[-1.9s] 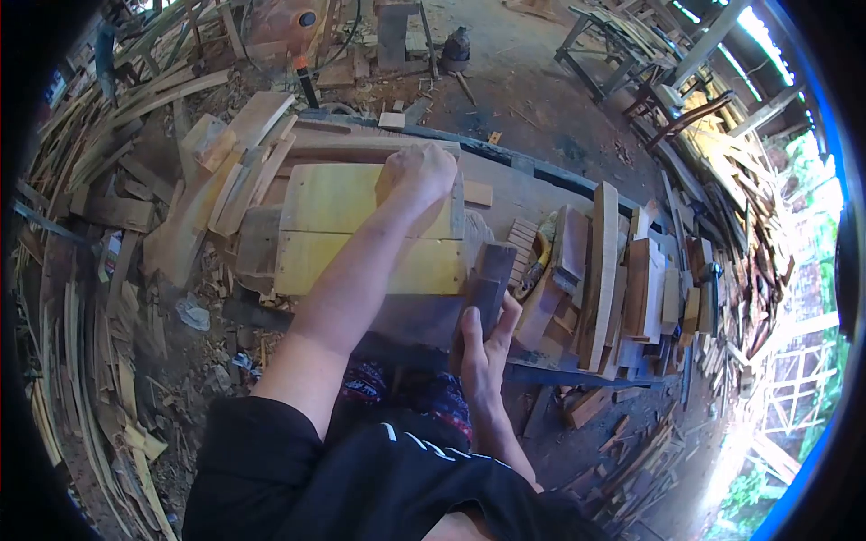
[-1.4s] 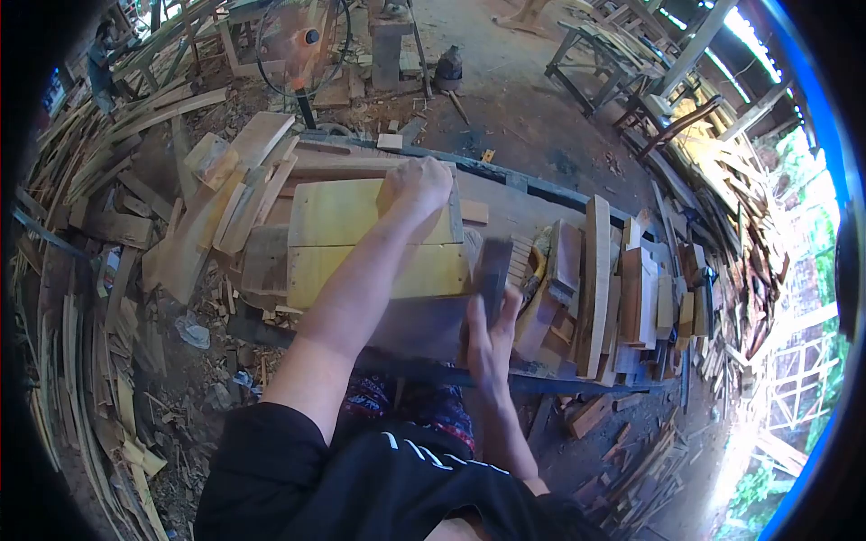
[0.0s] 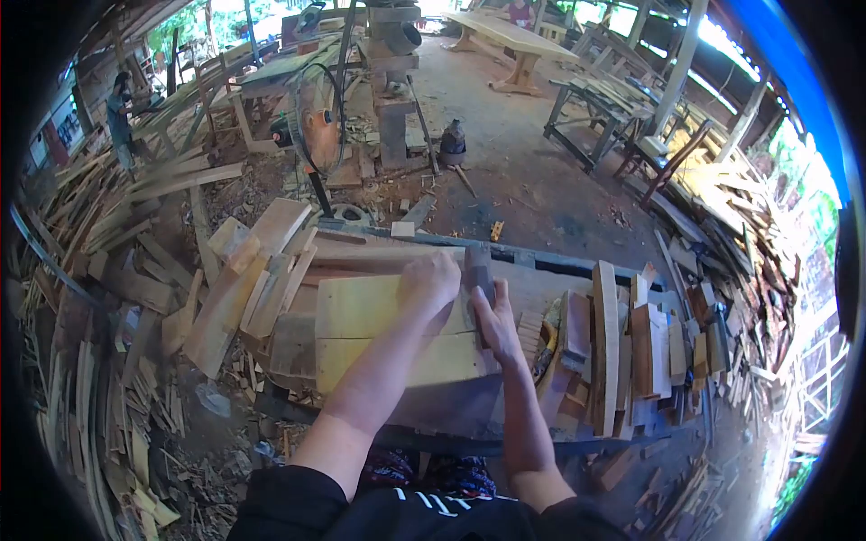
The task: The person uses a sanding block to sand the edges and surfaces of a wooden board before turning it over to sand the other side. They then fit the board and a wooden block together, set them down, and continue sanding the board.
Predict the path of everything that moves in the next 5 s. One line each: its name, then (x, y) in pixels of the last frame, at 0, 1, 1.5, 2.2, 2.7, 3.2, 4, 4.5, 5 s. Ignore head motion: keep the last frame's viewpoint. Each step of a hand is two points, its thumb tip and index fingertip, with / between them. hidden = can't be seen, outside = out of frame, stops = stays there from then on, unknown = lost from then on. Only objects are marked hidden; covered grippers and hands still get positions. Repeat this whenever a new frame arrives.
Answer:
dark sanding block with sandpaper: (479, 287) (487, 293) (515, 307) (501, 272) (505, 279) (492, 290) (499, 314) (510, 319) (487, 306)
left hand: (452, 257)/(441, 272) (447, 258)/(439, 255) (477, 247)/(463, 247) (503, 252)/(494, 225) (515, 261)/(504, 225) (504, 258)/(490, 238) (507, 266)/(507, 250) (486, 242)/(477, 240) (448, 258)/(437, 267)
right hand: (479, 292)/(487, 285) (485, 313)/(498, 293) (534, 317)/(515, 304) (488, 299)/(527, 261) (494, 291)/(512, 277) (487, 314)/(508, 283) (501, 315)/(504, 306) (514, 316)/(506, 319) (490, 305)/(489, 316)

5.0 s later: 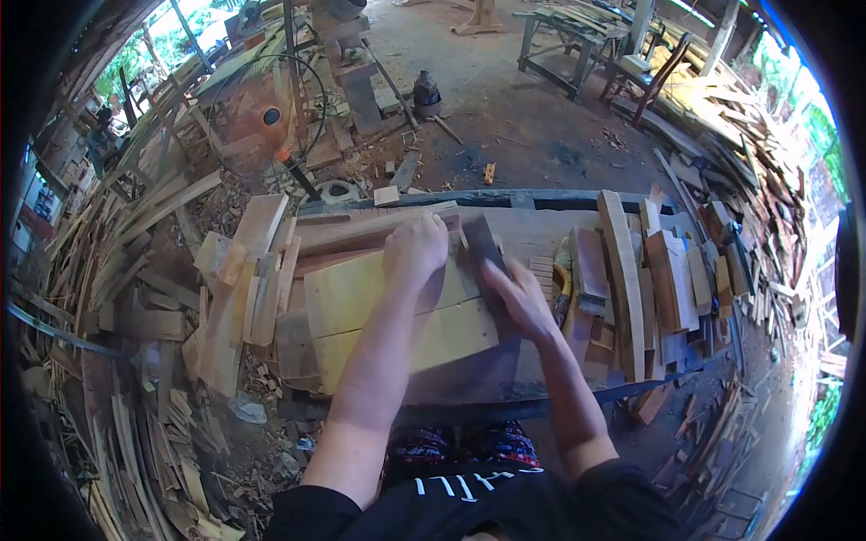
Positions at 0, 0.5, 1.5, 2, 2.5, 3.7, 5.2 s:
dark sanding block with sandpaper: (486, 265) (499, 294) (473, 228) (476, 235) (522, 345) (501, 298) (512, 324)
left hand: (433, 220)/(425, 231) (433, 217)/(426, 224) (430, 215)/(422, 221) (429, 218)/(425, 218) (465, 213)/(449, 230) (444, 214)/(439, 230) (444, 214)/(440, 229)
right hand: (488, 265)/(491, 275) (495, 287)/(504, 286) (470, 228)/(488, 231) (473, 239)/(485, 239) (520, 352)/(522, 337) (494, 300)/(499, 300) (503, 328)/(508, 312)

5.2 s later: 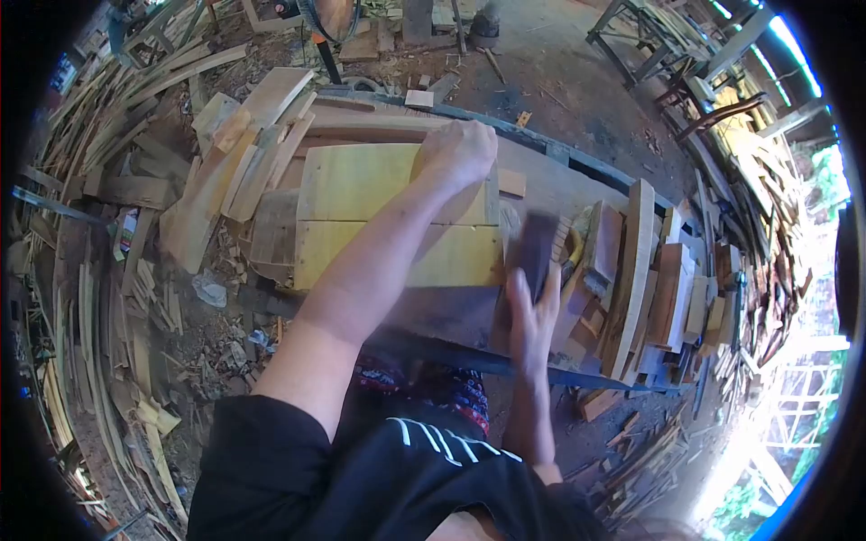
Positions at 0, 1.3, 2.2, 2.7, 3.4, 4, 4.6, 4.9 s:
dark sanding block with sandpaper: (529, 270) (528, 237) (520, 298) (525, 240) (524, 240) (523, 278) (520, 296) (524, 269)
right hand: (520, 271)/(526, 256) (522, 236)/(531, 234) (513, 291)/(530, 268) (521, 240)/(531, 236) (520, 248)/(529, 248) (514, 286)/(522, 274) (511, 298)/(518, 287) (514, 277)/(526, 263)

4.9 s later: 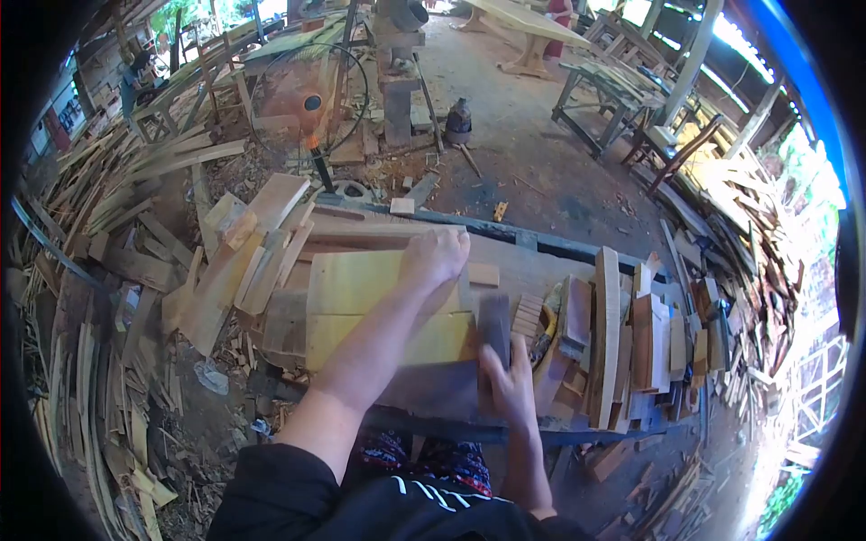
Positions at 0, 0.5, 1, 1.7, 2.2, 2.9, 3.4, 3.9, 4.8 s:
dark sanding block with sandpaper: (494, 344) (494, 331) (492, 351) (493, 348) (489, 361) (494, 350) (491, 320) (493, 364) (494, 328)
right hand: (486, 350)/(497, 338) (488, 335)/(494, 326) (482, 359)/(500, 351) (484, 353)/(498, 342) (479, 364)/(495, 355) (482, 356)/(497, 346) (484, 327)/(493, 320) (483, 369)/(495, 363) (493, 330)/(498, 331)

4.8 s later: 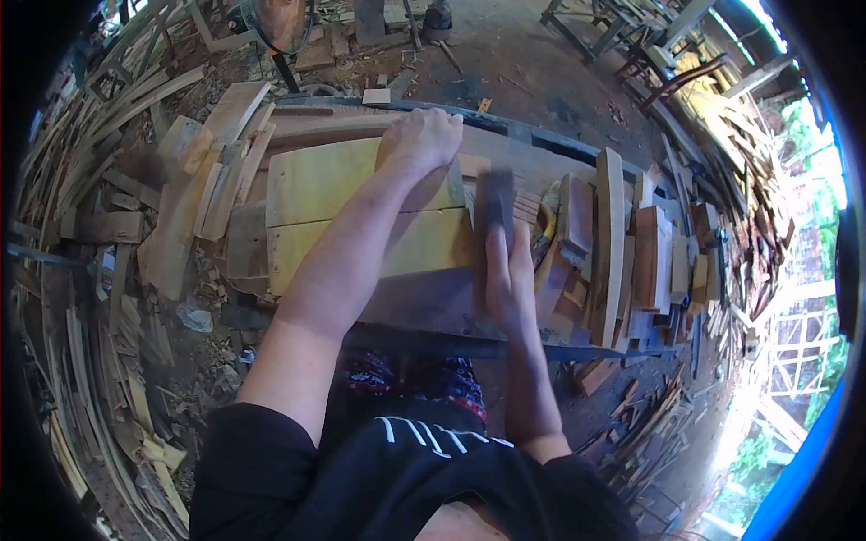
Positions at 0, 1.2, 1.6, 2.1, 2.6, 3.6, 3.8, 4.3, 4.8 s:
dark sanding block with sandpaper: (495, 227) (491, 197) (481, 164) (508, 202) (506, 194) (507, 222) (483, 202) (549, 253) (548, 245)
left hand: (454, 114)/(437, 127) (453, 115)/(439, 127) (436, 113)/(431, 108) (467, 146)/(445, 144) (451, 124)/(438, 137) (451, 219)/(444, 158) (451, 218)/(442, 157) (364, 263)/(341, 206) (280, 252)/(268, 226)
right hand: (496, 230)/(499, 231) (487, 216)/(501, 214) (475, 166)/(487, 173) (491, 210)/(525, 203) (486, 214)/(526, 203) (497, 241)/(508, 239) (472, 206)/(486, 217) (542, 264)/(557, 275) (538, 261)/(558, 265)

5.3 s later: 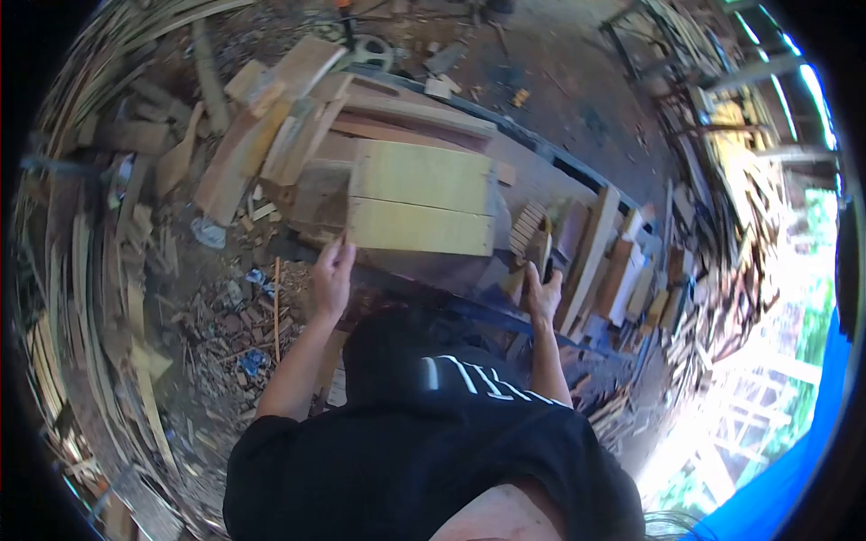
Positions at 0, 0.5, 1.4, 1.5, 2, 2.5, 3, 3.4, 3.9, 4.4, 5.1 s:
yellow wooden board assembly with end blocks: (422, 199) (422, 199) (425, 198) (425, 200) (425, 200) (414, 198) (451, 203) (435, 231) (415, 217) (410, 214) (419, 214)
dark sanding block with sandpaper: (539, 253) (549, 264) (571, 239) (569, 238) (566, 237) (574, 233) (575, 244) stops
left hand: (352, 248)/(349, 233) (346, 245)/(340, 238) (494, 224)/(485, 194) (495, 227)/(486, 196) (484, 256)/(490, 224) (417, 241)/(440, 209) (477, 177)/(487, 151) (461, 193)/(461, 183) (445, 185)/(448, 171) (481, 172)/(473, 162) (490, 189)/(469, 168)
right hand: (531, 265)/(546, 268) (542, 266)/(559, 274) (566, 252)/(589, 243) (563, 253)/(585, 244) (561, 251)/(586, 241) (566, 247)/(589, 230) (555, 238)/(555, 221) (529, 253)/(493, 254) (485, 245)/(455, 245) (481, 245)/(449, 255) (491, 267)/(477, 274)

